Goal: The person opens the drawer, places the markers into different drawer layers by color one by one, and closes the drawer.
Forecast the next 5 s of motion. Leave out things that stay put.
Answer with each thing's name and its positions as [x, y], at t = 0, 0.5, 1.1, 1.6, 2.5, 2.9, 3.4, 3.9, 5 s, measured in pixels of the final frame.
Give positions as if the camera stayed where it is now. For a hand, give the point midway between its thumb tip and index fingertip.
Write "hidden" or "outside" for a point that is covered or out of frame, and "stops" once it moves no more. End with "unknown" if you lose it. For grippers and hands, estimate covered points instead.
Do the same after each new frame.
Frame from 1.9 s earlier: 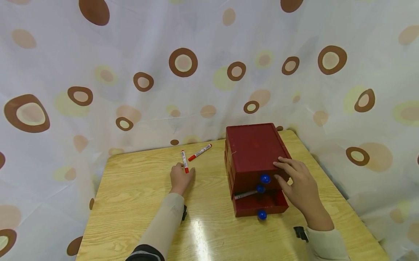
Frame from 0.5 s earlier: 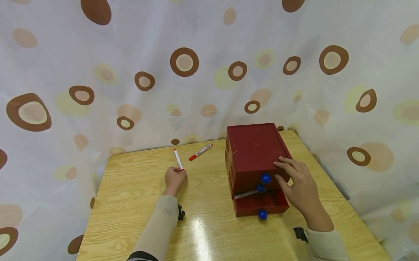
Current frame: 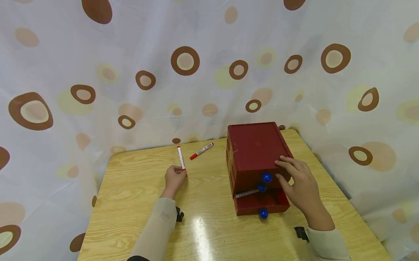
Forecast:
white marker with red cap: [181, 159] [187, 157] [194, 154] [199, 153] [212, 154] [216, 155] [221, 160] [229, 165] [241, 178]
left hand: [190, 168] [196, 168] [203, 165] [207, 164] [217, 166] [220, 167] [224, 173] [229, 178] [241, 187]

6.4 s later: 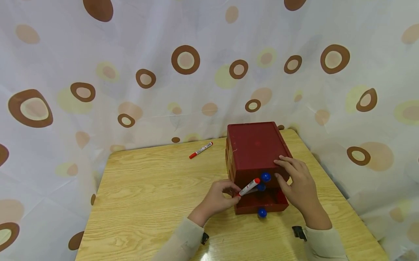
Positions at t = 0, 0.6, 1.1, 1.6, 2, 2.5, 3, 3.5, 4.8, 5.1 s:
white marker with red cap: [249, 188] [249, 192] [251, 192] [264, 204] hidden hidden hidden hidden hidden hidden
left hand: [245, 193] [246, 195] [246, 196] [243, 194] [239, 193] [232, 188] [226, 185] [220, 176] [208, 164] [205, 160]

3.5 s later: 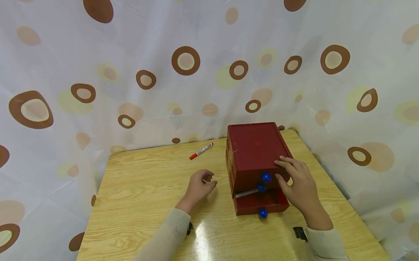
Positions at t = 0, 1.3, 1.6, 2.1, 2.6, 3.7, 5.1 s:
white marker with red cap: [202, 151] [202, 151] [202, 151] [202, 151] [202, 150] [202, 153] [206, 159]
left hand: [220, 177] [208, 164] [205, 161] [205, 155] [204, 156] [203, 161] [203, 168]

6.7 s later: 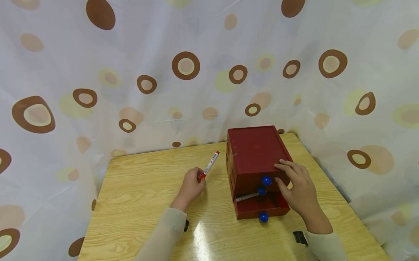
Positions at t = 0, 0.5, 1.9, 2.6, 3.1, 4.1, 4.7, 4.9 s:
white marker with red cap: [209, 167] [211, 170] [222, 169] [229, 175] [231, 176] [237, 183] [241, 188] [243, 190]
left hand: [209, 175] [212, 178] [222, 178] [228, 184] [230, 185] [234, 190] [236, 193] [237, 195]

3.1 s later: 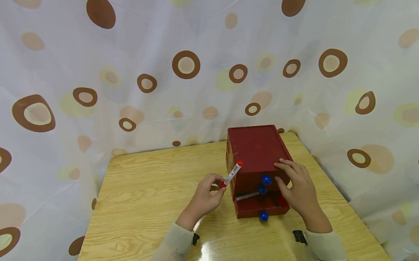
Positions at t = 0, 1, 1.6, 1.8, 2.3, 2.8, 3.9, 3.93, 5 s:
white marker with red cap: [231, 175] [237, 182] [241, 187] [243, 189] [246, 193] [249, 196] [249, 196] [249, 196] [253, 198]
left hand: [231, 184] [234, 189] [236, 192] [237, 194] [240, 197] [242, 199] stops

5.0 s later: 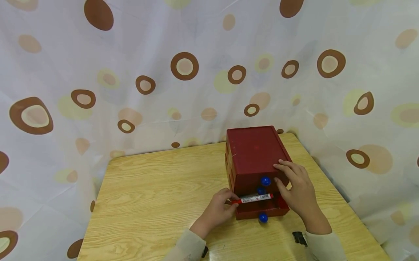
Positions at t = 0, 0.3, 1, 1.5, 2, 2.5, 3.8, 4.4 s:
left hand: [242, 200] [243, 200] [247, 201] [252, 209] [256, 214] [260, 218] [270, 221] [270, 218]

